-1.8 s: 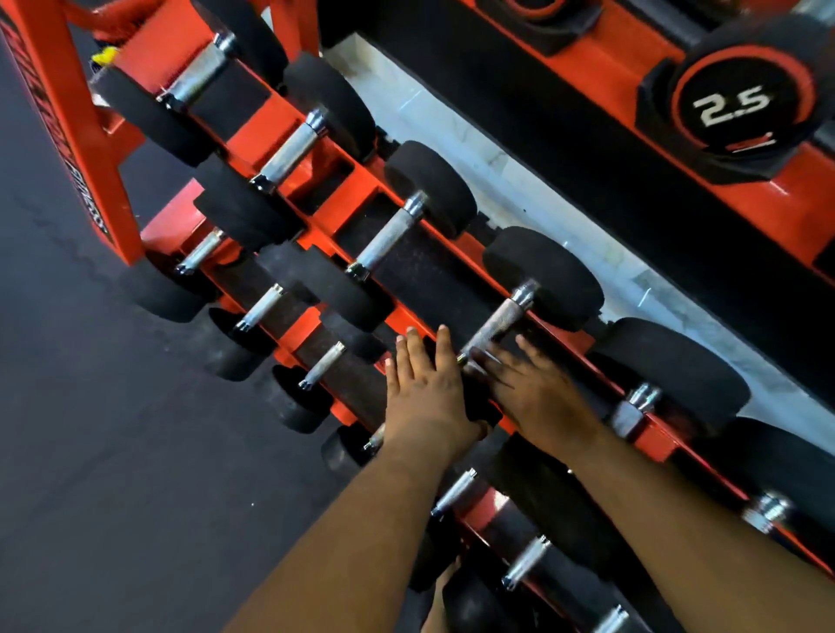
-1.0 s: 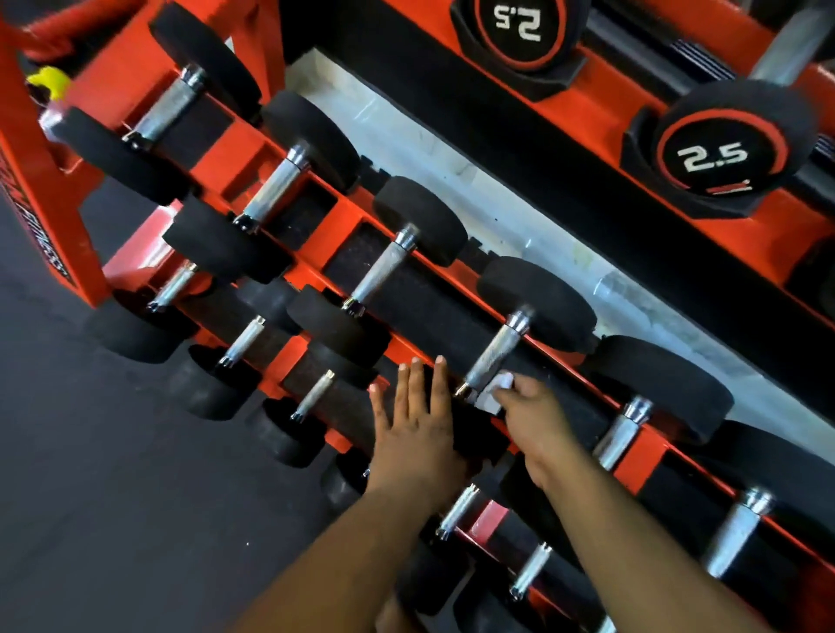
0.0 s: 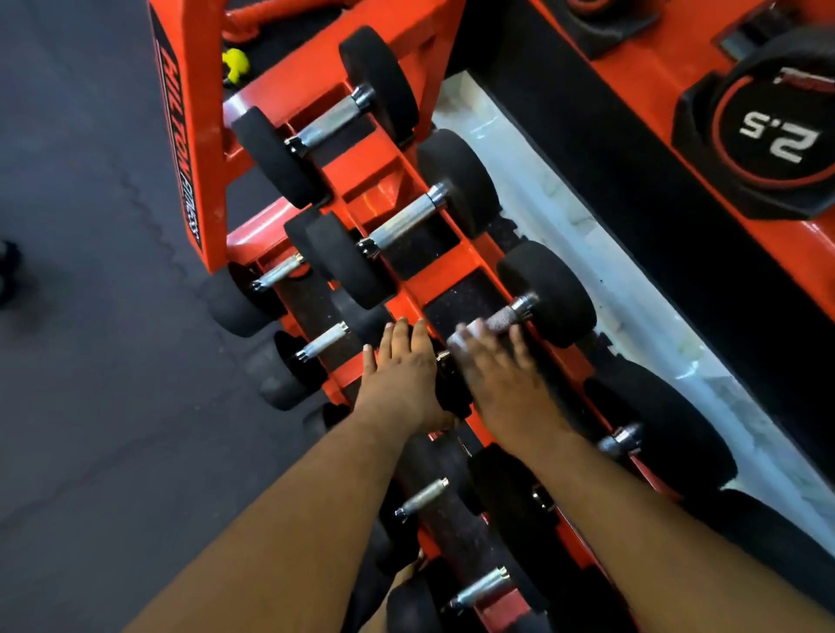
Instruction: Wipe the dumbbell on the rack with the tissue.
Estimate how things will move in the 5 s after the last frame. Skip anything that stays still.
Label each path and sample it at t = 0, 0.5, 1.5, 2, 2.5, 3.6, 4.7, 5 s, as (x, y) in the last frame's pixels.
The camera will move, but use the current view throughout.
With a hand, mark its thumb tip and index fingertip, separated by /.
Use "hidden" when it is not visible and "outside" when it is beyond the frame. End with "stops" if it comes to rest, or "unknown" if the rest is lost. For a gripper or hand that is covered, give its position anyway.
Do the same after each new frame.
white tissue: (462, 338) (462, 337) (463, 335) (496, 309) (472, 334) (495, 311) (451, 342) (474, 369)
right hand: (482, 381)/(461, 338) (464, 366)/(445, 334) (490, 370)/(469, 327) (508, 356)/(499, 304) (466, 371)/(447, 349) (503, 293)/(501, 298) (450, 345)/(443, 350) (471, 375)/(469, 360)

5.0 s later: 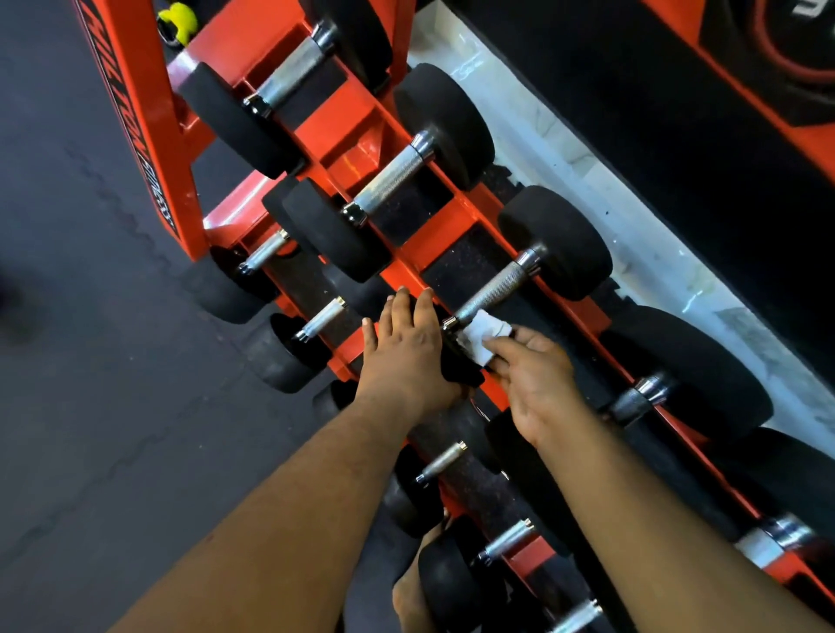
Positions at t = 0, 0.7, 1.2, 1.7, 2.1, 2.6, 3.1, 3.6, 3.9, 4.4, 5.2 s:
white tissue: (483, 334) (463, 299) (487, 279) (463, 315) (524, 301) (485, 280) (480, 335) (409, 198) (363, 192) (358, 194) hidden
left hand: (479, 377)/(420, 281) (471, 383)/(421, 280) (474, 383)/(422, 281) (473, 379)/(427, 280) (472, 377)/(433, 280) (468, 380)/(438, 278) (470, 382)/(437, 278) (371, 273)/(330, 181) (368, 249)/(303, 166) (351, 263)/(310, 167) (345, 261)/(305, 161)
right hand: (481, 341)/(477, 326) (485, 345)/(462, 302) (511, 322)/(496, 268) (479, 352)/(453, 328) (524, 295)/(524, 284) (494, 275)/(481, 278) (479, 332)/(473, 325) (416, 209)/(409, 181) (371, 224)/(354, 214) (373, 227)/(359, 200) (372, 212)/(362, 192)

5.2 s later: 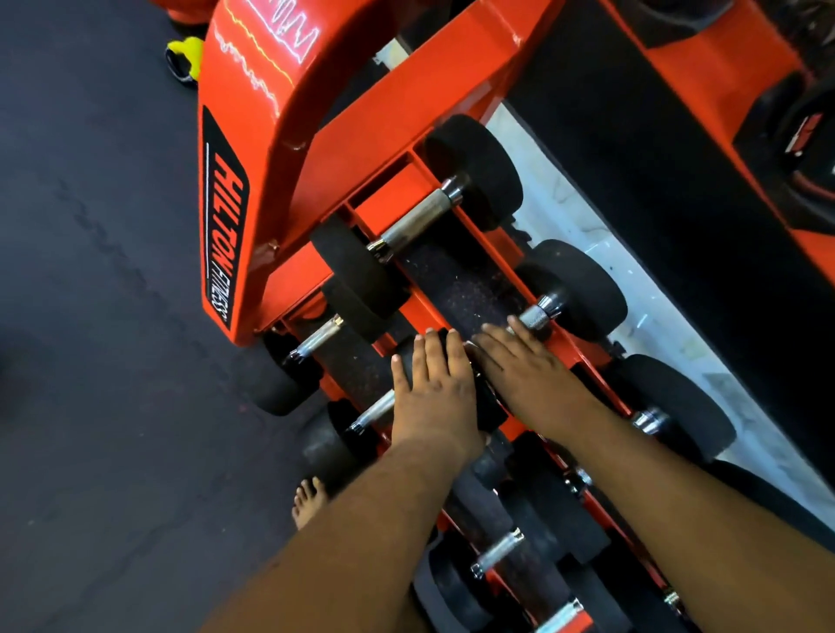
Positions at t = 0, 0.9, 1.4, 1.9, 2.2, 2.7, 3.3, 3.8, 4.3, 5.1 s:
white tissue: hidden (492, 333) (535, 375) (545, 334) (536, 336) (498, 352) (512, 381) (513, 313) (479, 340) (513, 358)
right hand: (501, 369)/(479, 338) (514, 368)/(488, 339) (547, 386)/(534, 357) (543, 312)/(536, 306) (534, 313)/(520, 310) (496, 334)/(482, 338) (503, 382)/(495, 375) (536, 360)/(508, 316) (499, 373)/(475, 344) (489, 367)/(491, 359)

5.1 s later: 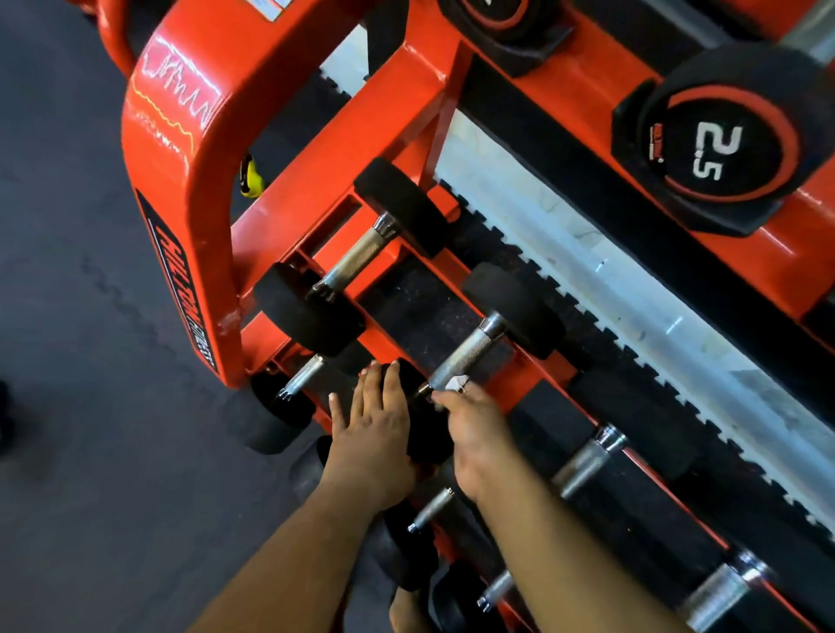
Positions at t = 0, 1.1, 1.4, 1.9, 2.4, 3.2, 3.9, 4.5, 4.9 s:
white tissue: (455, 384) (366, 279) (324, 270) (328, 266) (324, 269) (348, 247) (328, 272) (364, 230) (358, 226)
left hand: (432, 454)/(387, 356) (341, 334)/(287, 256) (338, 333)/(275, 246) (327, 341)/(287, 251) (331, 340)/(287, 253) (329, 347)/(286, 251) (332, 338)/(285, 250) stops
right hand: (433, 395)/(432, 388) (376, 283)/(372, 271) (342, 308)/(319, 280) (352, 314)/(332, 281) (351, 314)/(327, 280) (377, 281)/(348, 241) (354, 300)/(330, 292) (367, 219)/(363, 217) (360, 210)/(353, 213)

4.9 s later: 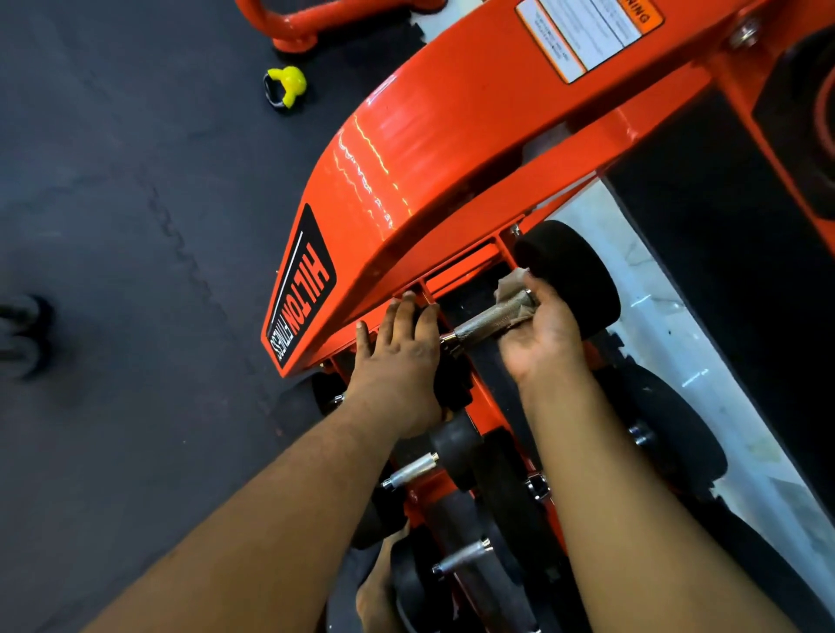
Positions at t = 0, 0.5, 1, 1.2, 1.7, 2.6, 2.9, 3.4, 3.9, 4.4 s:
white tissue: (514, 291) (479, 311) (480, 369) (512, 353) (495, 410) hidden hidden hidden hidden hidden
right hand: (520, 274)/(514, 277) (489, 296)/(472, 299) (473, 366)/(469, 357) (517, 355)/(518, 342) (502, 419)/(507, 408) unknown

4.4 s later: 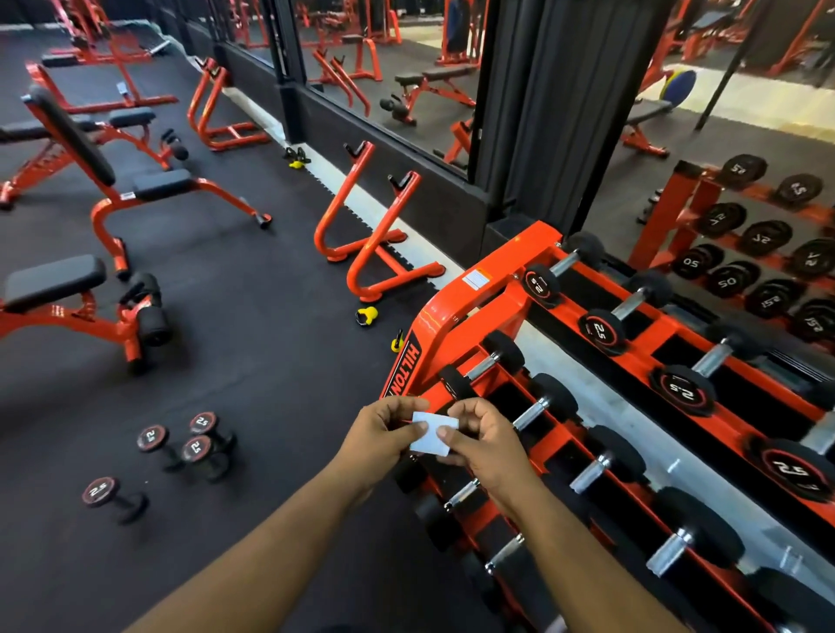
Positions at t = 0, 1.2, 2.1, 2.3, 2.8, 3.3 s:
white tissue: (433, 433) (398, 403) (418, 441) (409, 444) (414, 449) (420, 453)
left hand: (425, 426)/(427, 410) (401, 410)/(396, 417) (415, 462)/(396, 443) (416, 469)/(392, 442) stops
right hand: (441, 429)/(448, 418) (400, 398)/(399, 404) (419, 440)/(415, 435) (415, 445)/(408, 440) (422, 458)/(414, 451) (433, 464)/(419, 447)

